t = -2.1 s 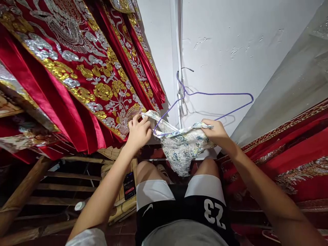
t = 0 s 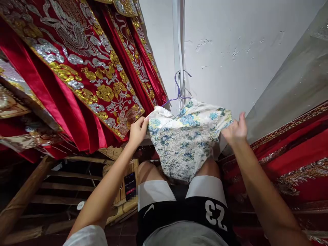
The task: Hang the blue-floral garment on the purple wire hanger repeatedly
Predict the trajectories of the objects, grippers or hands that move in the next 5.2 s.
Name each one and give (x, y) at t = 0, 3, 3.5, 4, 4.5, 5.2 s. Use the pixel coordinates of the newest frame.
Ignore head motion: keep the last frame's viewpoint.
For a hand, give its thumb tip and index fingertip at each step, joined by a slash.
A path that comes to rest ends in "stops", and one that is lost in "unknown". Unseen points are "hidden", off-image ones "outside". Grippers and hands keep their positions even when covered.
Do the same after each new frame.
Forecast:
blue-floral garment: (186, 138) (178, 138) (178, 132) (180, 137) (178, 137) (180, 133)
right hand: (232, 110)/(215, 112) (183, 172)/(173, 176) (186, 170)/(177, 175) (189, 152)/(192, 156) (185, 152)/(186, 158) (178, 159)/(179, 165)

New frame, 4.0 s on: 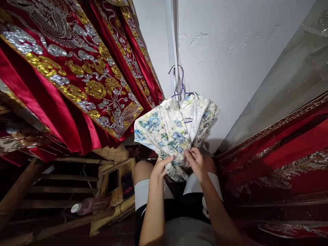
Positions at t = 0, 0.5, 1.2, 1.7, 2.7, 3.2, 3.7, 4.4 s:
blue-floral garment: (177, 135) (175, 136) (177, 132) (179, 132) (173, 134) (185, 153) (180, 166) (177, 143)
purple wire hanger: (182, 101) (182, 101) (182, 101) (182, 101) (175, 103) (173, 104) stops
left hand: (176, 154)/(171, 143) (170, 153)/(165, 147) (177, 158)/(176, 158) (181, 158)/(178, 164) (132, 128)/(138, 127) (170, 142)/(173, 145) (176, 152)/(178, 147) (146, 136)/(148, 136)
right hand: (186, 151)/(189, 154) (183, 151)/(184, 157) (176, 158)/(177, 164) (182, 103)/(180, 109) (182, 143)/(183, 149) (193, 150)/(195, 158) (180, 157)/(182, 157) (197, 119)/(203, 124)

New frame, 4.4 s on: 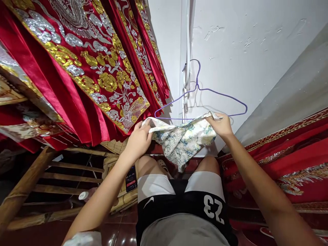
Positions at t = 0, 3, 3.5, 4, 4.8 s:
blue-floral garment: (183, 140) (168, 132) (175, 142) (182, 139) (184, 136)
purple wire hanger: (199, 102) hidden hidden (186, 102) (186, 102)
right hand: (206, 117)/(211, 122) (192, 171)/(182, 174) (196, 156)/(193, 161) (189, 154)/(189, 164) (189, 156)/(187, 165)

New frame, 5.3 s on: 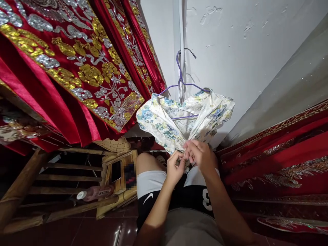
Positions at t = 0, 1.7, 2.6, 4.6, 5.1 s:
blue-floral garment: (184, 127) (190, 125) (195, 165) (189, 130) (191, 129)
left hand: (185, 157)/(185, 161) (147, 130)/(149, 126) (199, 158)/(203, 161) (150, 98)/(148, 103) (146, 114)/(148, 113)
right hand: (184, 139)/(183, 148) (186, 143)/(188, 152) (202, 137)/(190, 150) (228, 103)/(230, 104) unknown

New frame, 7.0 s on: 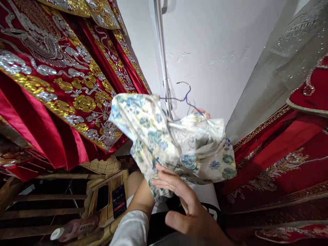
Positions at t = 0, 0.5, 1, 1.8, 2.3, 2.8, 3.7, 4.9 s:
blue-floral garment: hidden (164, 150) (166, 146) (175, 139) (172, 143) (165, 145) (164, 144) (170, 139)
right hand: (164, 229)/(157, 175) (179, 177)/(170, 174) (175, 160)/(178, 169) (168, 164)/(170, 175) (166, 113)/(167, 122) (167, 117)/(169, 127) (175, 139)/(174, 144) (173, 145)/(171, 143)

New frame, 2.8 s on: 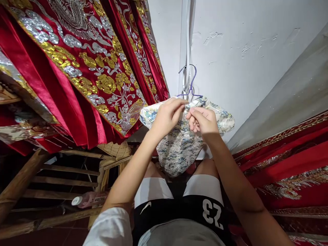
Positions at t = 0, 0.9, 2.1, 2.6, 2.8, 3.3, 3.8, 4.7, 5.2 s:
blue-floral garment: (182, 137) (178, 135) (181, 132) (191, 164) (188, 170) (186, 170) (176, 149) (178, 145) (184, 146)
purple wire hanger: (190, 98) (181, 102) (180, 103) (188, 104) (188, 104) (188, 104) (188, 104) (188, 104) (198, 106)
left hand: (182, 108)/(188, 105) (140, 100)/(142, 105) (150, 133)/(152, 129) (189, 147)/(191, 152) (185, 146)/(187, 150) (176, 172)/(170, 173) (153, 154)/(151, 157) (151, 137)/(150, 140) (151, 121)/(148, 126)
right hand: (188, 107)/(187, 119) (191, 132)/(189, 137) (185, 138)/(183, 136) (196, 148)/(187, 154) (184, 162)/(186, 167) (198, 170)/(199, 163) (187, 124)/(182, 115) (197, 126)/(197, 129) (207, 129)/(211, 132)

